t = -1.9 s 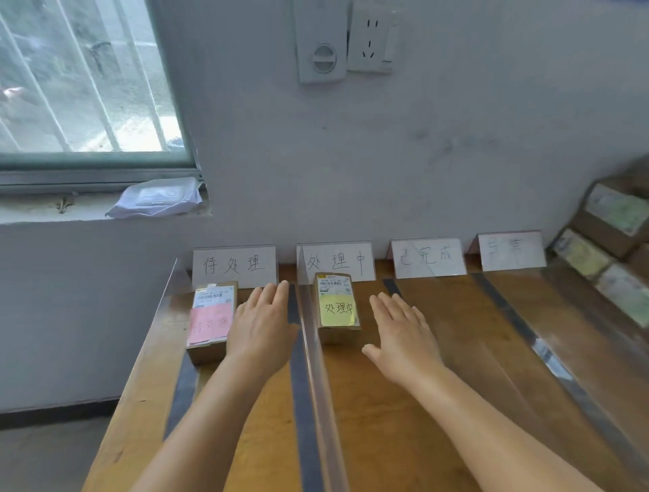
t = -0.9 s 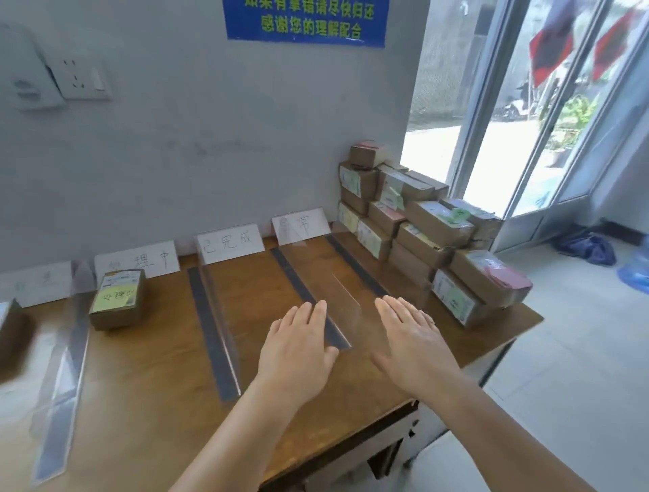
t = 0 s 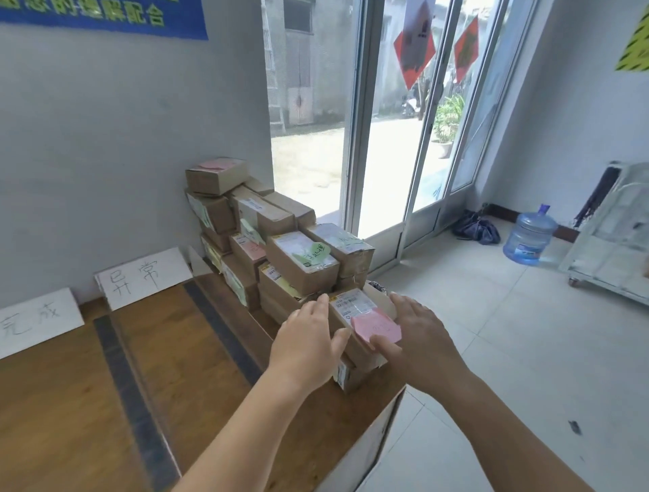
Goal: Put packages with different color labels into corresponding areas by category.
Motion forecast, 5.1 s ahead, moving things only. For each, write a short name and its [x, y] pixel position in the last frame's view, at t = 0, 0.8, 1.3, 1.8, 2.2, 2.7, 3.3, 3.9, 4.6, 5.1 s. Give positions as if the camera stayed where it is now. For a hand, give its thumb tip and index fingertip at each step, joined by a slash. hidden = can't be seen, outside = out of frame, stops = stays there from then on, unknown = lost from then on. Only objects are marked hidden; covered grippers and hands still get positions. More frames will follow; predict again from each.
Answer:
box with pink 待处理 note: [363, 323] [360, 320] [325, 290] [309, 261] [304, 260] [310, 258] [257, 296] outside hidden outside
box with green 处理中 note: [341, 249] [341, 249] [341, 249] [337, 246] [335, 245] [345, 229] [297, 254] outside outside outside
left hand: [347, 322]/[325, 283] [378, 332]/[337, 323] [344, 306]/[296, 292] [320, 274]/[281, 259] [313, 276]/[278, 260] [319, 271]/[284, 257] [291, 322]/[225, 311] outside unknown
right hand: [368, 332]/[387, 287] [379, 330]/[379, 308] [357, 298]/[357, 263] [340, 261]/[360, 229] [338, 259]/[359, 238] [354, 250]/[371, 216] [321, 302]/[327, 247] outside unknown

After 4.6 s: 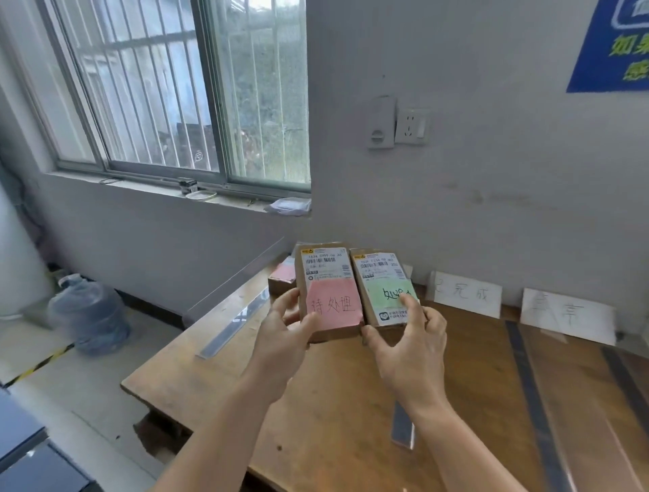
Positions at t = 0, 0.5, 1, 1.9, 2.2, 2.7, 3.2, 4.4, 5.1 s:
box with pink 待处理 note: [329, 291] [303, 269] [313, 287] [317, 282] stops
box with green 处理中 note: [385, 291] [378, 270] [390, 292] [386, 297] stops
left hand: [319, 312]/[308, 289] [293, 269]/[286, 262] [302, 282]/[298, 279] [311, 293]/[319, 277] [312, 291]/[320, 274] [317, 284]/[317, 261] [349, 317]/[339, 282] outside outside
right hand: [365, 325]/[403, 290] [360, 285]/[392, 268] [370, 300]/[401, 291] [378, 307]/[380, 288] [378, 306]/[381, 286] [365, 302]/[381, 273] [373, 319]/[394, 284] outside outside

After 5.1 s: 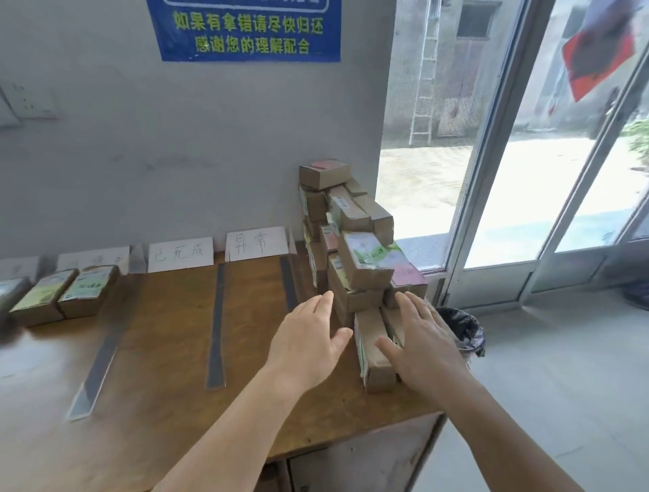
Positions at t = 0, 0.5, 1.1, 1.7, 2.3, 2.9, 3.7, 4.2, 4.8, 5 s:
box with green 待处理 note: [365, 259] [368, 256] [369, 252] [360, 261] [360, 262] [356, 251] [164, 264] [44, 272] [52, 239] [57, 243]
box with pink 已完成 note: [405, 278] [405, 278] [405, 278] [393, 273] [393, 272] [393, 245] [240, 251] [146, 255] [158, 260] [162, 274]
left hand: [350, 323]/[330, 281] [367, 263]/[344, 249] [372, 252]/[357, 246] [353, 263]/[337, 253] [352, 267]/[336, 256] [351, 262]/[332, 250] [164, 286]/[131, 264] [57, 296]/[9, 273] [53, 257]/[30, 241] [62, 262]/[40, 245]
right hand: [375, 329]/[399, 283] [378, 277]/[398, 250] [373, 278]/[390, 251] [385, 291]/[417, 257] [390, 287]/[413, 266] [388, 270]/[411, 243] [210, 291]/[241, 251] [104, 298]/[139, 254] [132, 276]/[161, 251] [138, 289]/[163, 267]

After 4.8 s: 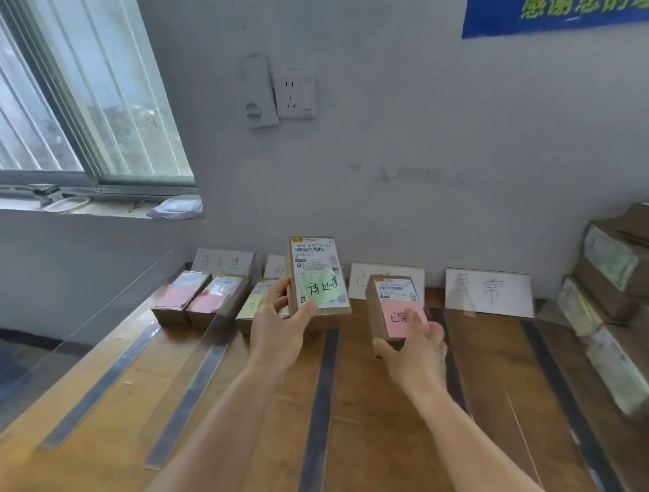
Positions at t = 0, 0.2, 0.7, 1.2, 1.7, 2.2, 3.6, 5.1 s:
box with green 待处理 note: [318, 281] [314, 276] [314, 278] [259, 274] [111, 303] [102, 341] [63, 369] hidden
box with pink 已完成 note: [396, 309] [382, 317] [368, 316] stops
left hand: [313, 301]/[291, 274] [309, 299]/[294, 276] [307, 300]/[292, 278] [270, 299]/[254, 277] [129, 324]/[128, 306] [115, 353]/[123, 345] [211, 433]/[220, 362] outside
right hand: [377, 334]/[411, 305] [364, 339]/[391, 314] [350, 339]/[372, 312] [278, 297]/[300, 266] [140, 336]/[165, 300] [113, 377]/[139, 349] [225, 436]/[263, 373] outside

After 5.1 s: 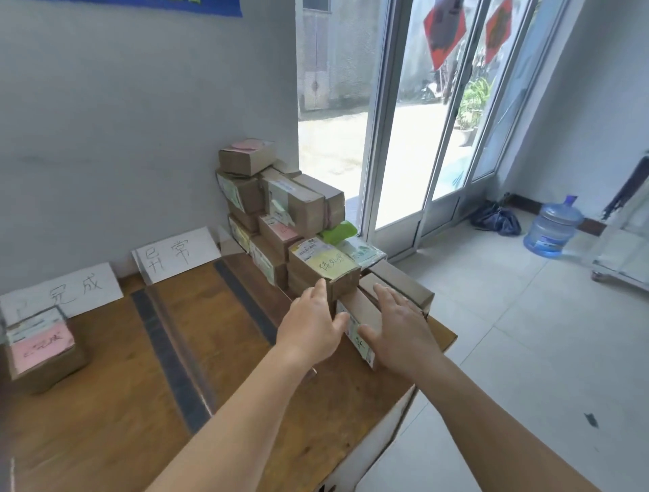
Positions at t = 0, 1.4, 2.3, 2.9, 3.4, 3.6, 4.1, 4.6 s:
box with yellow 待处理 note: [322, 266] [333, 259] [311, 273] [325, 282] [307, 305] [249, 311] [116, 293] [87, 294]
box with green 异常 note: [360, 325] [360, 325] [358, 325] [385, 283] [361, 283] [313, 282] [207, 265] [212, 275]
left hand: [347, 308]/[319, 273] [336, 268]/[316, 268] [312, 294]/[289, 280] [316, 312]/[297, 289] [299, 350]/[276, 318] [239, 363]/[211, 331] [88, 339]/[60, 311] [69, 325]/[42, 304]
right hand: [355, 320]/[375, 277] [357, 288]/[363, 251] [366, 343]/[376, 315] [408, 307]/[417, 284] [404, 306]/[399, 288] [353, 307]/[347, 284] [219, 279]/[225, 260] [215, 275]/[225, 265]

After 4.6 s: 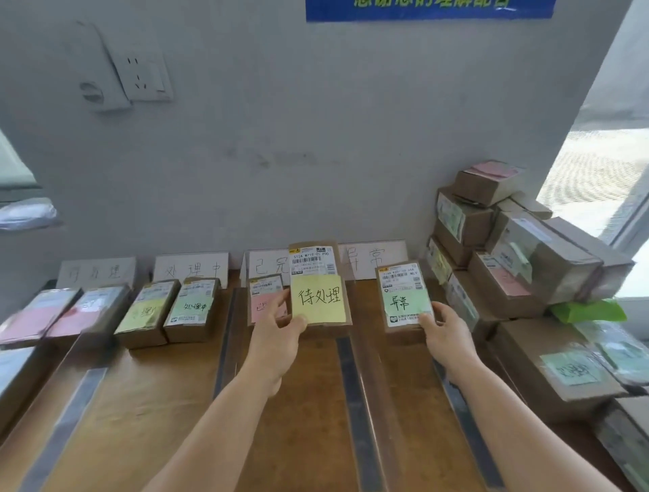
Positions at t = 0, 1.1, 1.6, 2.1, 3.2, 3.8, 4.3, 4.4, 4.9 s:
box with green 待处理 note: [14, 377] [14, 377] [14, 377] [14, 377] outside outside outside stops
box with yellow 待处理 note: [318, 287] [314, 285] [252, 287] [64, 327] [36, 390] [40, 375] [36, 379] stops
box with green 异常 note: [405, 297] [368, 295] stops
left hand: [305, 313]/[293, 286] [307, 304]/[298, 282] [236, 319]/[224, 291] [2, 373]/[6, 345] outside outside [20, 405]/[8, 351] [43, 408]/[32, 352] outside/[233, 414]
right hand: [424, 309]/[432, 300] [378, 284]/[383, 269] [260, 321]/[267, 272] [39, 375]/[65, 316] [6, 417]/[13, 403] [3, 407]/[12, 386] [22, 406]/[37, 343] [46, 413]/[62, 346] outside/[279, 410]

